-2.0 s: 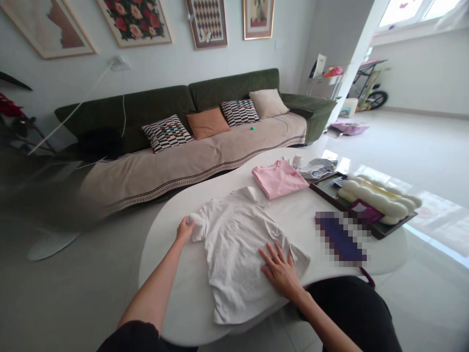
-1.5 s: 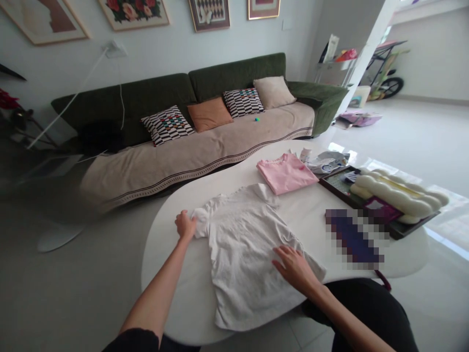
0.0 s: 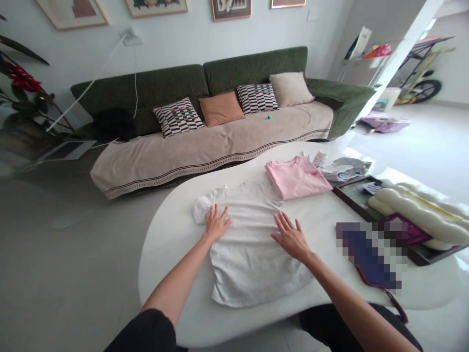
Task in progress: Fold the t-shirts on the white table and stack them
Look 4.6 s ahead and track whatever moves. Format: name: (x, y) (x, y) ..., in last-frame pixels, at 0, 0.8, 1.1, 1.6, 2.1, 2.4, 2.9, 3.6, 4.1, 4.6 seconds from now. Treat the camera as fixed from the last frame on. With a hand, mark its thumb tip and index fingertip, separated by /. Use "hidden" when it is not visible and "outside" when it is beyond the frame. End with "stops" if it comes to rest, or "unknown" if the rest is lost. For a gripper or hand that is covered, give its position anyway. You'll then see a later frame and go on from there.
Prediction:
white t-shirt: (251, 239) (252, 241) (248, 243) (252, 243) (251, 241) (251, 241) (256, 239) (266, 237) stops
left hand: (232, 222)/(228, 208) (244, 280)/(242, 256) (239, 273)/(232, 250) (190, 220)/(191, 221) (199, 209)/(199, 210) (201, 215)/(199, 213) (196, 206)/(198, 207) (228, 186)/(227, 182) (225, 203)/(229, 197) (220, 192)/(222, 190)
right hand: (273, 234)/(276, 217) (276, 271)/(278, 249) (264, 283)/(262, 259) (213, 322)/(209, 314) (226, 319)/(213, 307) (223, 300)/(211, 294) (235, 295)/(226, 293) (257, 289)/(253, 291) (261, 294)/(256, 292) (255, 294)/(252, 284)

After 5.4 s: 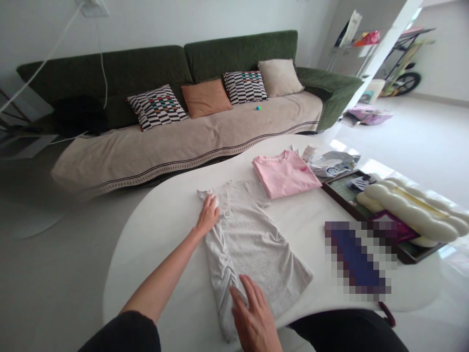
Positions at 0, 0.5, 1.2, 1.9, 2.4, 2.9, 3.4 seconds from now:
white t-shirt: (248, 246) (247, 247) (248, 249) (238, 254) (237, 253) (233, 247) (236, 253)
left hand: (218, 206)/(218, 197) (228, 216)/(224, 204) (268, 203)/(269, 201) unknown
right hand: (239, 313)/(229, 292) (251, 325)/(244, 297) (292, 271)/(289, 270) (266, 304)/(246, 278) (257, 314)/(249, 279) (252, 313)/(246, 282) (242, 271)/(239, 246)

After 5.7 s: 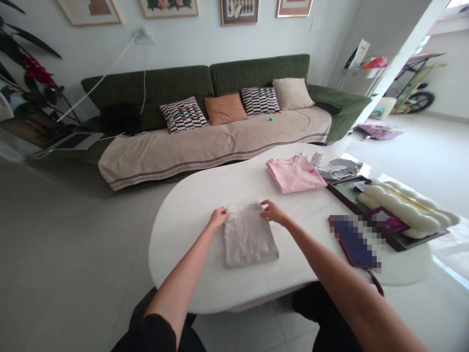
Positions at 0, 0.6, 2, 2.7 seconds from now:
white t-shirt: (249, 235) (249, 232) (247, 258) (253, 274)
left hand: (234, 215)/(233, 215) (242, 217)/(239, 205) (242, 248)/(231, 233) (254, 350)/(255, 348)
right hand: (265, 214)/(260, 208) (252, 216)/(251, 205) (244, 264)/(248, 237) (250, 304)/(236, 287)

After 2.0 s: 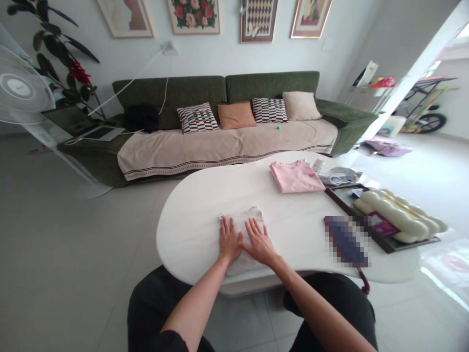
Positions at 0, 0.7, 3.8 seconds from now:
white t-shirt: (245, 242) (249, 254) (284, 170)
left hand: (241, 233)/(232, 220) (244, 313)/(245, 316) (218, 234)/(215, 234)
right hand: (242, 245)/(247, 223) (244, 279)/(232, 264) (292, 170)/(295, 167)

